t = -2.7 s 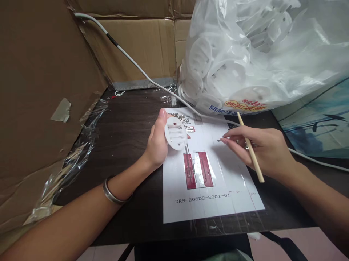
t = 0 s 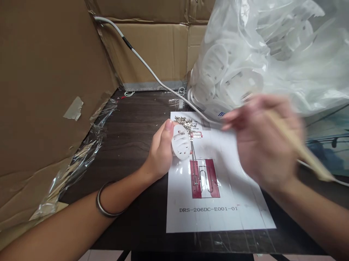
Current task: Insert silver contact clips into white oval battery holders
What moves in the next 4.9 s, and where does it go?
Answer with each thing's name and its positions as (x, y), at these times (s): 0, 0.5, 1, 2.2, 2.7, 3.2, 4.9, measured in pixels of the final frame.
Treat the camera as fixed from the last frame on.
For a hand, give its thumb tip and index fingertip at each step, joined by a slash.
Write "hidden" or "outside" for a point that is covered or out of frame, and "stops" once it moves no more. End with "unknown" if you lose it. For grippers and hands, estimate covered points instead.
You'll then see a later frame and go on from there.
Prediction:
white oval battery holder: (181, 142) (179, 143) (182, 141) (186, 151) (187, 151) (188, 151) hidden
wooden stick: hidden (220, 147) (219, 146) hidden hidden (275, 143) (216, 141)
left hand: (173, 113)/(180, 136) (175, 119)/(186, 132) (180, 119)/(190, 133) (191, 134)/(191, 134) stops

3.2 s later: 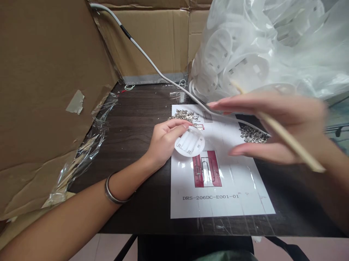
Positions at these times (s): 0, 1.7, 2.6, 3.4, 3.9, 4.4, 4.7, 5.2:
white oval battery holder: (189, 142) hidden (183, 116) (184, 114) (185, 114) (186, 117) stops
wooden stick: (278, 128) (218, 131) (223, 124) (224, 120) (221, 123) (218, 119) stops
silver contact clip: hidden (192, 123) (193, 112) (194, 113) (194, 116) (194, 118) stops
right hand: (218, 154)/(209, 117) (186, 134)/(189, 118) (194, 116)/(196, 115) (194, 116)/(199, 112) (194, 120)/(193, 116) (194, 120)/(195, 116) (191, 122)/(199, 117) (188, 125)/(197, 119)

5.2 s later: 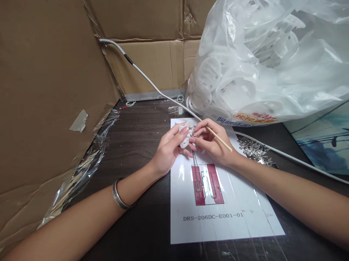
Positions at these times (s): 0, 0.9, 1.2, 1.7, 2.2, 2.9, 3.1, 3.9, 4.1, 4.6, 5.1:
white oval battery holder: (185, 134) (185, 133) (185, 133) (185, 133) (185, 134) (184, 133) (185, 133) (185, 133) (184, 134) (184, 143) (188, 144)
left hand: (189, 126)/(194, 129) (189, 123)/(190, 130) (190, 125)/(191, 132) (187, 122)/(190, 129) (189, 123)/(191, 131) (184, 121)/(191, 131) (183, 121)/(193, 129) (175, 121)/(194, 132) (174, 119)/(192, 130) (177, 127)/(185, 136) (175, 125)/(187, 152)
right hand: (187, 140)/(196, 134) (190, 137)/(192, 137) (191, 138)/(190, 139) (192, 138)/(189, 138) (191, 137)/(190, 137) (190, 136)/(191, 137) (189, 136)/(196, 135) (189, 135)/(194, 132) (190, 134)/(192, 130) (187, 148)/(190, 136) (191, 136)/(190, 132)

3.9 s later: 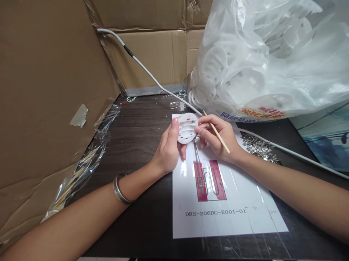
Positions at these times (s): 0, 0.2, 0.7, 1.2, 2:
white oval battery holder: (187, 128) (187, 129) (187, 138) (191, 139) (185, 138)
wooden stick: (217, 133) (218, 132) (216, 133) (219, 131) (223, 126)
left hand: (177, 115)/(196, 128) (177, 113)/(194, 125) (179, 121)/(188, 131) (178, 119)/(189, 148) (179, 118)/(188, 147)
right hand: (192, 131)/(197, 127) (193, 130)/(194, 125) (190, 143)/(193, 131) (194, 131)/(193, 127) (196, 131)/(203, 137)

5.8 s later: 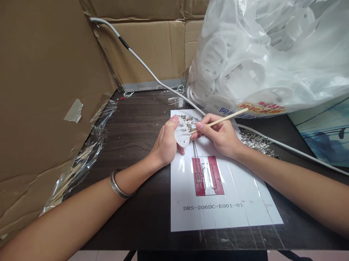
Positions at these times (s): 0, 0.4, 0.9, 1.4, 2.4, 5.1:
wooden stick: (219, 121) (218, 121) (219, 123) (220, 124) (221, 128) (217, 124)
right hand: (192, 124)/(199, 131) (191, 126)/(197, 132) (189, 128)/(197, 133) (191, 128)/(196, 132) (187, 133)/(193, 136) (186, 129)/(191, 133)

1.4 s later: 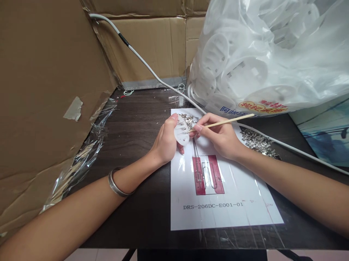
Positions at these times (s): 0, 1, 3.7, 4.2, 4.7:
right hand: (191, 126)/(197, 131) (187, 132)/(194, 135) (186, 127)/(192, 131) (184, 127)/(191, 132) (182, 131)/(190, 134)

